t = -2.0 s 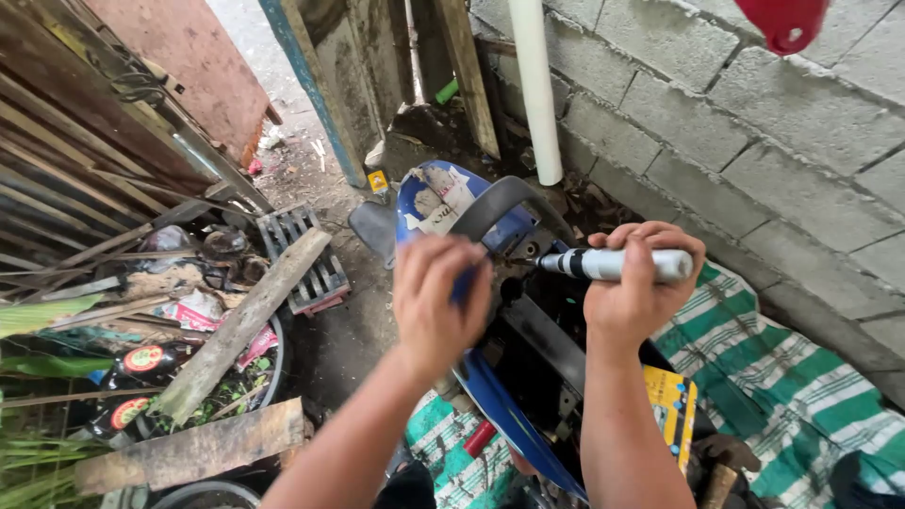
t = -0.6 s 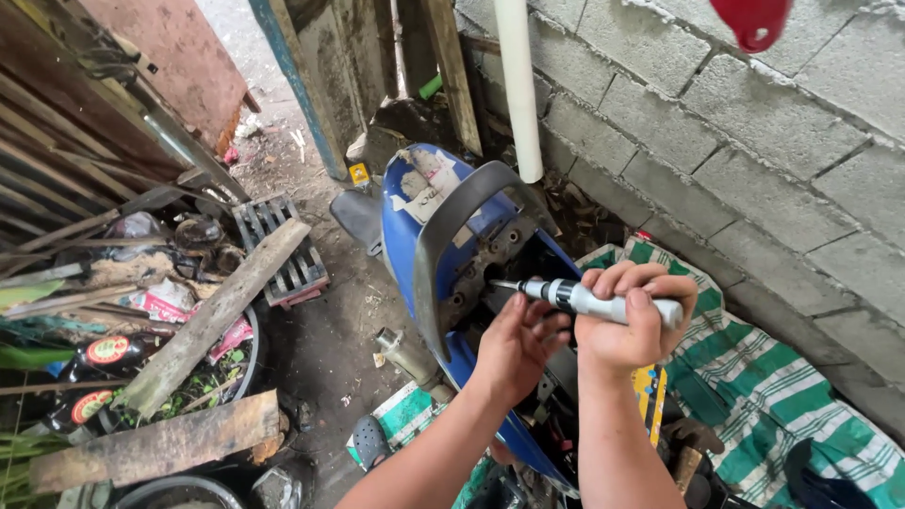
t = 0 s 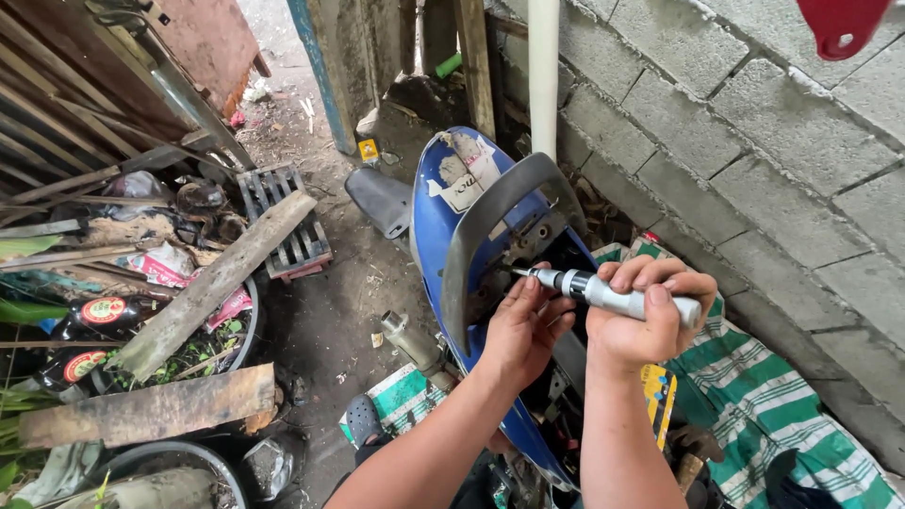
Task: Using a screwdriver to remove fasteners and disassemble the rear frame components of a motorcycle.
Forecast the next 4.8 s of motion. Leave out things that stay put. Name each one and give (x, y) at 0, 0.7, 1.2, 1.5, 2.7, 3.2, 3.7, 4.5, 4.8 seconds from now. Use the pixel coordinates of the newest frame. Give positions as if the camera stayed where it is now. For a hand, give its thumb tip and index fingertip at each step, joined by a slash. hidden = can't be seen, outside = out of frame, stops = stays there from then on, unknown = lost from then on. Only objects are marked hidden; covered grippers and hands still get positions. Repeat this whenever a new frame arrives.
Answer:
silver and black impact screwdriver: (601, 291) (579, 280) (574, 283) (568, 276) (565, 280) (557, 283) (573, 281) stops
left hand: (533, 283)/(545, 270) (453, 298)/(451, 275) (468, 277)/(452, 246) stops
right hand: (660, 288)/(670, 294) (586, 278)/(618, 259) (624, 282)/(619, 297) (641, 301)/(624, 270) (654, 290)/(600, 293) (624, 285)/(592, 311) (685, 279)/(628, 292) (627, 290)/(599, 257) (657, 278)/(607, 285)

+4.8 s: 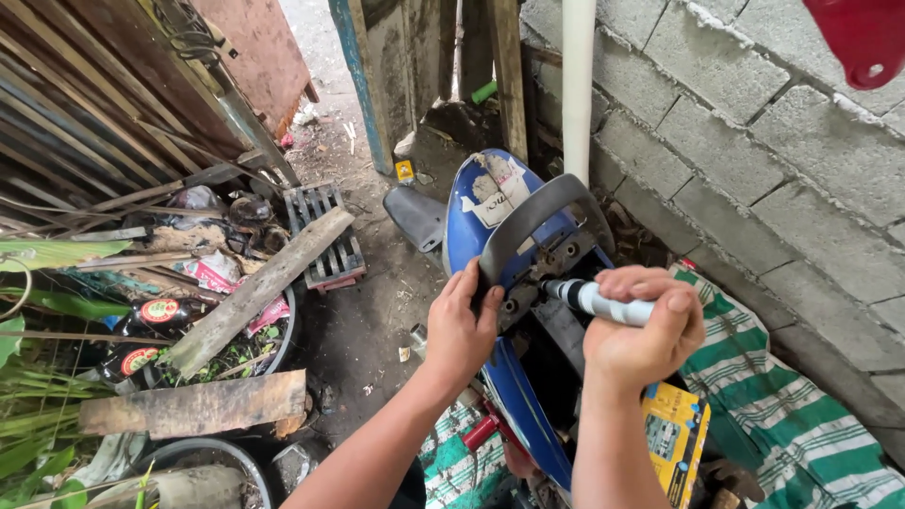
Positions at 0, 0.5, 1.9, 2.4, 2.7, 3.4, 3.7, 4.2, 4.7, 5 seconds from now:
right hand: (688, 296)/(638, 302) (697, 282)/(673, 277) (697, 290)/(660, 305) (643, 280)/(636, 285) (641, 289)/(626, 307) (659, 303)/(641, 296) (643, 280)/(638, 277) (611, 309)/(627, 309) (652, 311)/(646, 322) (626, 343)/(642, 349)

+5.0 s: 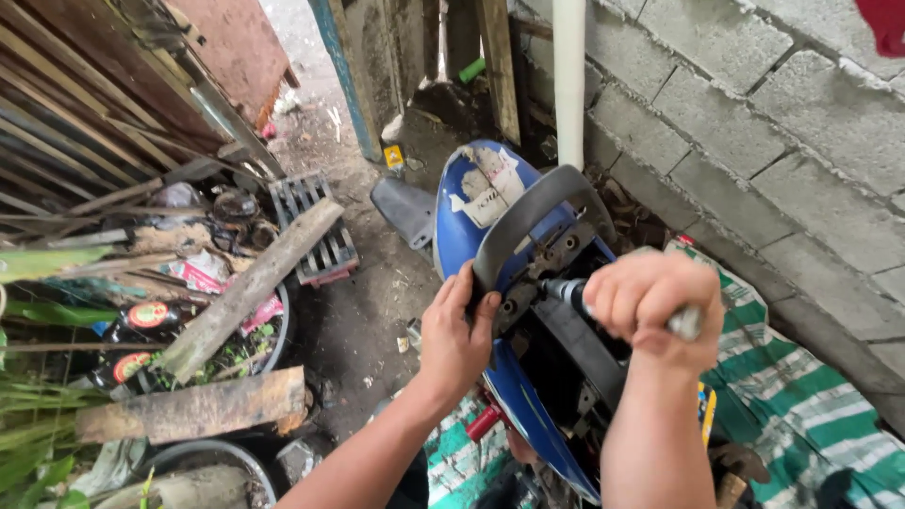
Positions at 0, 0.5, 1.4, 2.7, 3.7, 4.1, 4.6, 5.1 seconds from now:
silver and black impact screwdriver: (600, 300) (603, 303) (595, 288) (604, 293) (596, 285) (599, 293) (598, 277) (591, 290)
right hand: (630, 343)/(646, 348) (661, 304)/(654, 308) (632, 307)/(631, 319) (670, 286)/(690, 292) (634, 347)/(632, 343) (640, 305)/(668, 300) (653, 310)/(642, 294) (638, 292)/(631, 303)

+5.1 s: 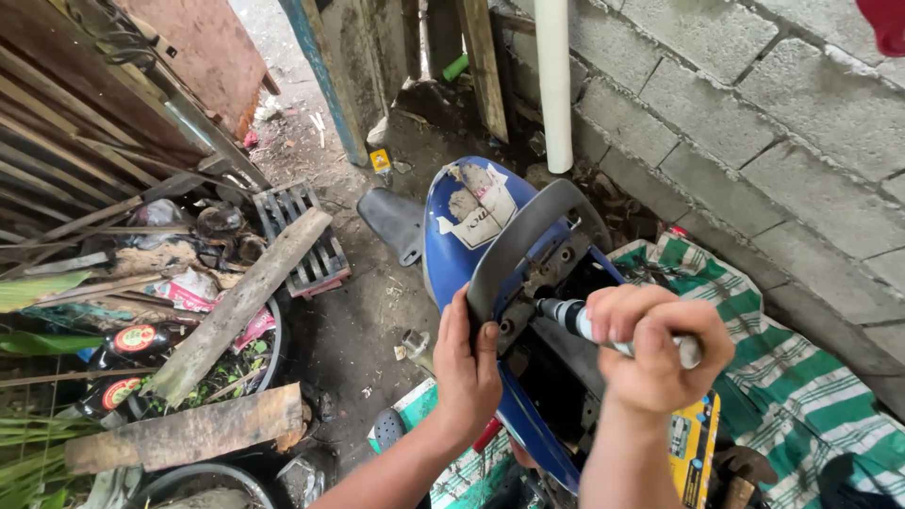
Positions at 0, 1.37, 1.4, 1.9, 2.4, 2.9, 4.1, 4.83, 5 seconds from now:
silver and black impact screwdriver: (598, 324) (606, 325) (604, 324) (613, 326) (610, 332) (606, 320) (622, 340) (617, 328) (620, 326)
right hand: (649, 327)/(641, 336) (690, 358)/(660, 359) (681, 354)/(651, 365) (717, 340)/(688, 331) (703, 346)/(671, 337) (662, 313)/(658, 315) (626, 371)/(626, 324) (621, 350)/(630, 328) (600, 360)/(620, 295)

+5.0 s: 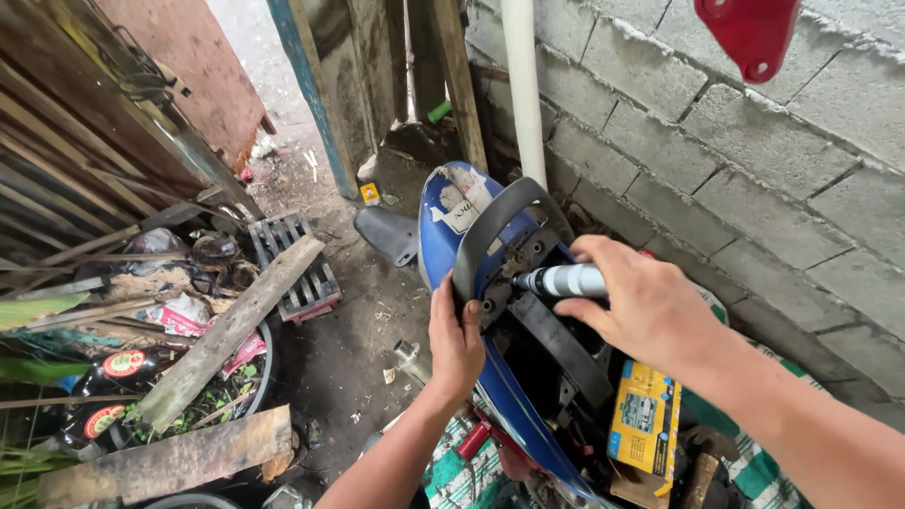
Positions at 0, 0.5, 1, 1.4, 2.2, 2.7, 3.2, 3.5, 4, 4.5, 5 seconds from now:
left hand: (467, 299)/(451, 271) (473, 301)/(454, 272) (543, 332)/(567, 346) (541, 285)/(584, 296) (570, 284)/(574, 275) (569, 282)/(569, 287) (575, 290)/(575, 272) (566, 284)/(575, 290) (552, 284)/(568, 302) (555, 283)/(571, 301) (560, 282)/(578, 289)
right hand: (563, 309)/(575, 255) (568, 303)/(611, 255) (574, 289)/(615, 244) (610, 305)/(598, 270) (604, 279)/(631, 263) (613, 287)/(637, 266) (597, 294)/(639, 260) (608, 313)/(623, 255) (610, 317)/(631, 273) (615, 305)/(643, 248) (602, 305)/(631, 254)

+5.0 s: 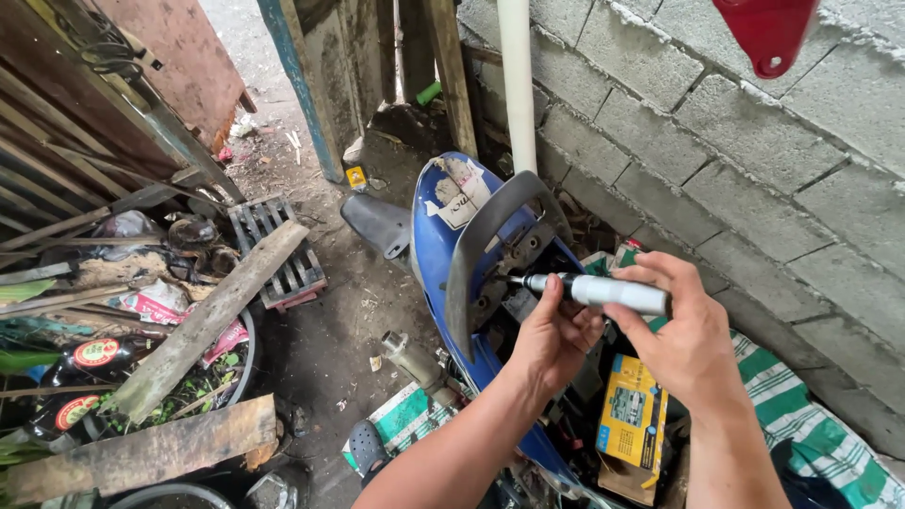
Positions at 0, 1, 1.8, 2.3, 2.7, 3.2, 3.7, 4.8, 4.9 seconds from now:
silver and black impact screwdriver: (588, 290) (590, 302) (590, 304) (594, 312) (587, 298) (597, 292) (584, 294) (619, 261) (617, 261)
left hand: (557, 280)/(574, 288) (557, 285)/(578, 285) (558, 290)/(565, 289) (548, 338)/(551, 332) (511, 341)/(516, 342) (511, 247)/(512, 208) (466, 271)/(457, 256) (467, 277)/(461, 260) (466, 279)/(459, 262)
right hand: (603, 309)/(635, 257) (615, 310)/(642, 284) (620, 335)/(641, 285) (620, 328)/(652, 301) (614, 300)/(649, 277) (595, 303)/(643, 261) (585, 305)/(623, 286) (645, 252)/(679, 251) (643, 250)/(675, 252)

